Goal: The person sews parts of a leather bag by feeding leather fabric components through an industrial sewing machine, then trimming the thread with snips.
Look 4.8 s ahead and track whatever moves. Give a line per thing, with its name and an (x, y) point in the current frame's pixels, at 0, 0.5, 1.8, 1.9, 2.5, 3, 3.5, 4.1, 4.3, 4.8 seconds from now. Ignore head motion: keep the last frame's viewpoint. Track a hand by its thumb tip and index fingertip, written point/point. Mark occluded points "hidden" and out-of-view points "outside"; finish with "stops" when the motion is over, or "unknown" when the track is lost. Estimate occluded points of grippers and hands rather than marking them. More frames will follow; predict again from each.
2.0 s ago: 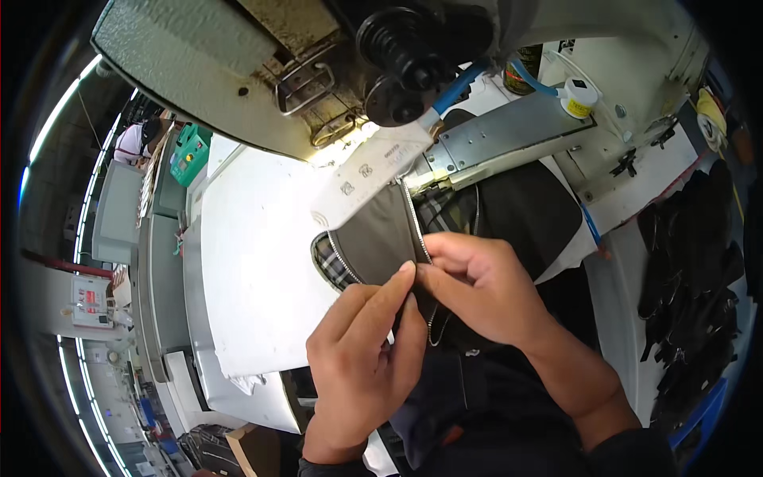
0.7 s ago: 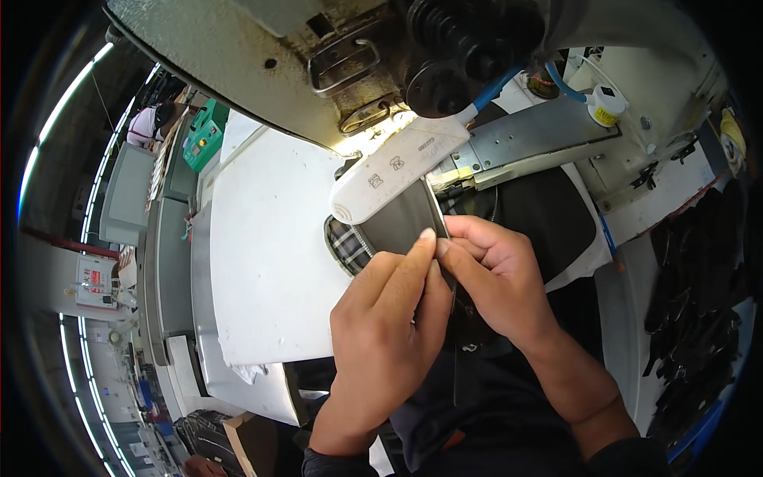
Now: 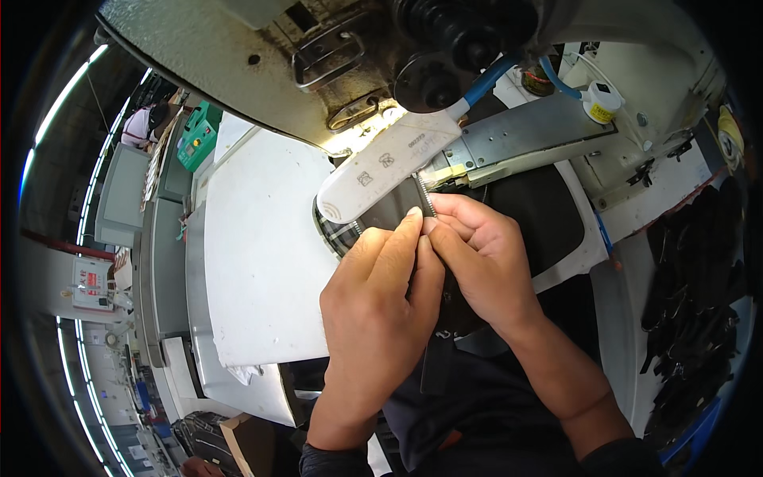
dark olive zippered bag with plaid lining: (403, 205) (399, 198) (419, 243) (409, 271) (417, 255) (427, 268) (425, 278) (438, 275) (427, 272) (434, 278)
left hand: (424, 245)/(416, 216) (420, 230)/(415, 206) (387, 218)/(364, 185) (372, 202)/(343, 168) (379, 186)/(366, 149) (405, 217)/(383, 179) (422, 237)/(393, 171) (416, 218)/(395, 190) (395, 208)/(387, 189) (415, 220)/(402, 192)
right hand: (428, 223)/(410, 208) (429, 218)/(413, 211) (416, 267)/(418, 283) (413, 271)/(393, 292) (441, 205)/(418, 220) (419, 204)/(414, 221) (416, 186)/(418, 214) (404, 202)/(408, 223) (404, 205)/(403, 218) (416, 208)/(410, 213)

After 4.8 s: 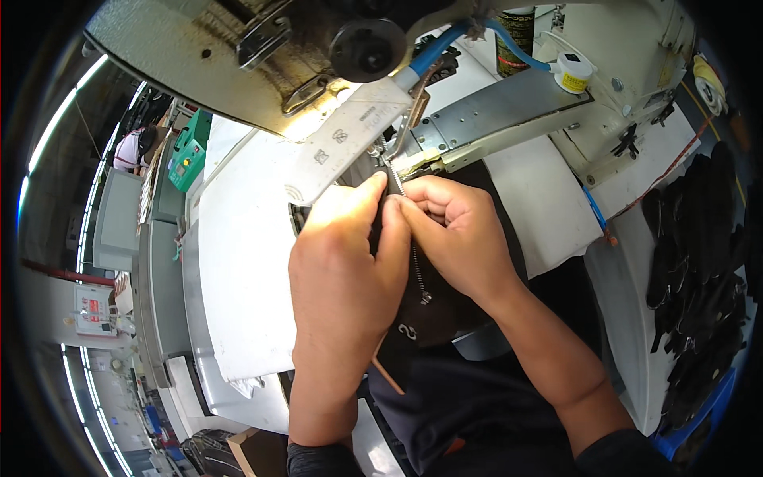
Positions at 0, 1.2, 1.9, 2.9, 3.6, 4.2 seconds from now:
dark olive zippered bag with plaid lining: (420, 268) (400, 209) (406, 232) (400, 224) (394, 237) (412, 227)
left hand: (393, 209)/(379, 184) (403, 255)/(398, 223) (426, 311)/(446, 290) (311, 144)/(313, 143) (283, 127)/(288, 122) (413, 301)/(418, 277)
right hand: (395, 199)/(390, 205) (421, 241)/(418, 259) (433, 261)/(431, 269) (419, 273)/(431, 272) (408, 289)/(422, 277) (435, 295)/(435, 255)

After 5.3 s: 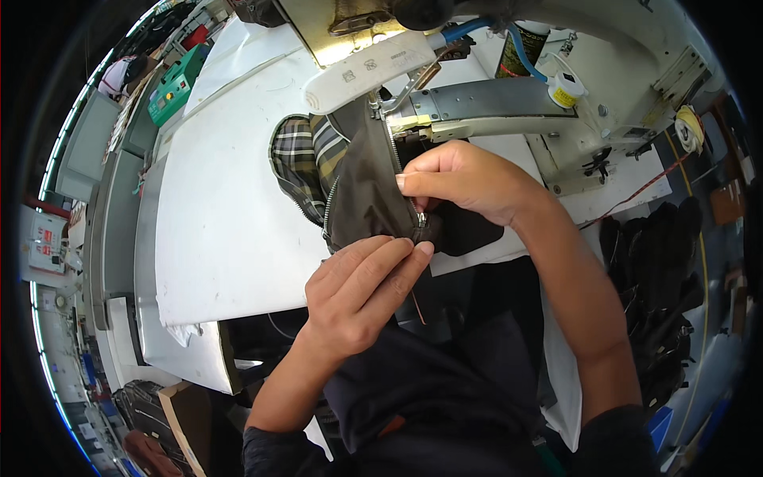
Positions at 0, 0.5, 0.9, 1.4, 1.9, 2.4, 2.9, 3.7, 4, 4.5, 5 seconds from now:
dark olive zippered bag with plaid lining: (376, 185) (413, 215) (414, 215) (390, 190) (388, 188) (382, 195) (378, 195) (389, 194) (374, 198) (393, 226) (395, 214)
left hand: (407, 266)/(420, 246) (383, 218)/(407, 182) (398, 199)/(411, 164) (409, 244)/(407, 282) (393, 243)/(439, 258) (401, 243)/(440, 253) (408, 240)/(443, 258) (410, 241)/(438, 265) (390, 264)/(374, 274) (374, 146)/(357, 143) (377, 174)/(368, 152)
right hand: (392, 183)/(407, 209) (394, 184)/(416, 207) (387, 175)/(407, 194) (426, 207)/(418, 208) (418, 211)/(408, 227) (394, 197)/(397, 216) (390, 170)/(391, 185) (418, 212)/(414, 206) (392, 181)/(379, 188) (372, 167)/(369, 182) (383, 172)/(368, 159)

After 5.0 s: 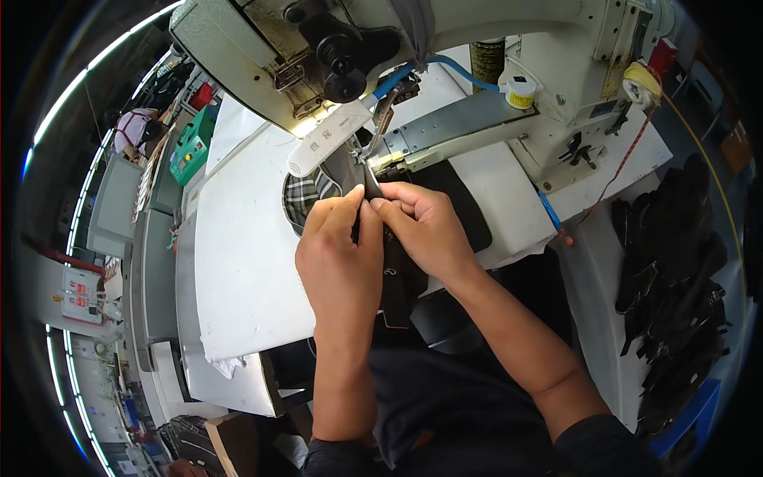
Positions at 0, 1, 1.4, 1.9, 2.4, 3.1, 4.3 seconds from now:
dark olive zippered bag with plaid lining: (391, 238) (367, 191) (365, 188) (386, 237) (391, 233) (372, 200) (379, 210)
left hand: (369, 208)/(359, 192) (370, 213)/(368, 191) (369, 210)/(366, 187) (371, 198)/(362, 180) (369, 190)/(362, 180) (362, 212)/(355, 186) (379, 243)/(368, 190)
right hand: (376, 205)/(364, 196) (382, 221)/(373, 207) (380, 214)/(368, 202) (380, 206)/(367, 196) (380, 196)/(368, 193) (376, 216)/(379, 199) (389, 191)/(376, 189)

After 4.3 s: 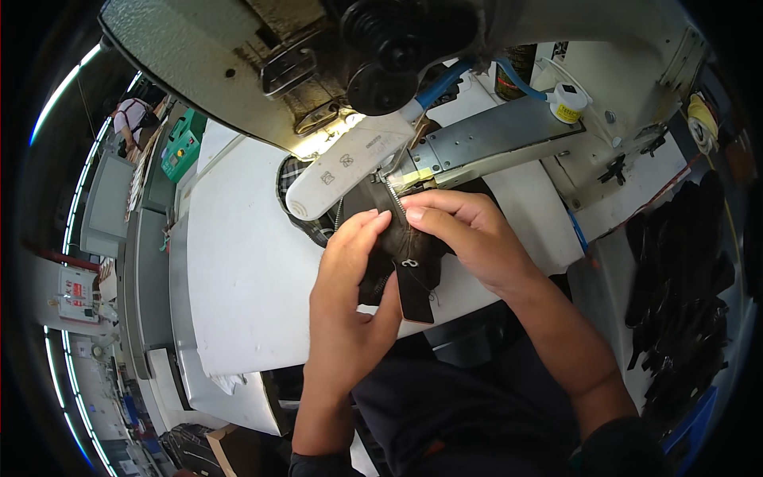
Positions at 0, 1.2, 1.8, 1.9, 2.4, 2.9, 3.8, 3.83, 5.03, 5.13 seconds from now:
dark olive zippered bag with plaid lining: (399, 236) (394, 248) (401, 232) (401, 232) (404, 233) (403, 232) (390, 222) (390, 221) (432, 234) (432, 228)
left hand: (399, 274)/(388, 214) (374, 231)/(378, 204) (380, 244)/(389, 221) (382, 244)/(391, 221) (386, 241)/(392, 216) (388, 235)/(387, 213) (406, 228)/(383, 195) (400, 227)/(378, 194) (392, 244)/(389, 205) (394, 251)/(390, 209)
right hand: (411, 214)/(394, 208) (399, 220)/(393, 213) (418, 226)/(400, 213) (419, 224)/(402, 212) (420, 223)/(398, 212) (423, 213)/(401, 203) (417, 225)/(391, 208) (416, 223)/(392, 206) (442, 171)/(485, 165) (435, 169)/(468, 165)

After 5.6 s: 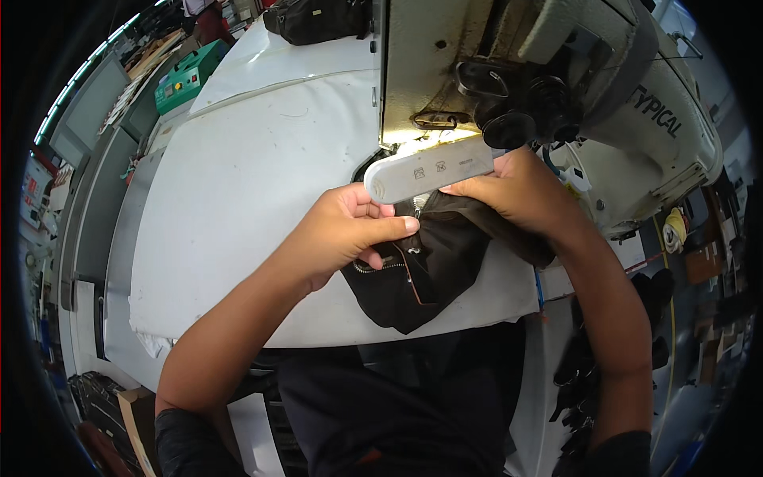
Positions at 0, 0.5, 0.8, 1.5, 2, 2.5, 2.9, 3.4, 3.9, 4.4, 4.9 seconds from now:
dark olive zippered bag with plaid lining: (435, 248) (433, 250) (434, 249) (433, 249) (442, 249) (437, 242) (442, 262) (440, 251) (430, 252) (432, 259) (434, 259)
left hand: (413, 223)/(400, 216) (411, 221)/(394, 213) (409, 212)/(394, 214) (409, 211)/(390, 209) (420, 216)/(397, 210) (398, 270)/(423, 247) (386, 241)/(399, 220) (395, 277)/(427, 261) (367, 240)/(379, 218) (399, 218)/(387, 206) (399, 201)/(389, 205)
right hand: (443, 181)/(455, 198) (451, 182)/(464, 191) (447, 183)/(453, 185) (466, 173)/(450, 173) (472, 186)/(489, 202) (461, 176)/(470, 185) (506, 168)/(487, 189) (438, 193)/(464, 203) (440, 193)/(448, 186) (430, 198)/(435, 192) (428, 193)/(435, 190)

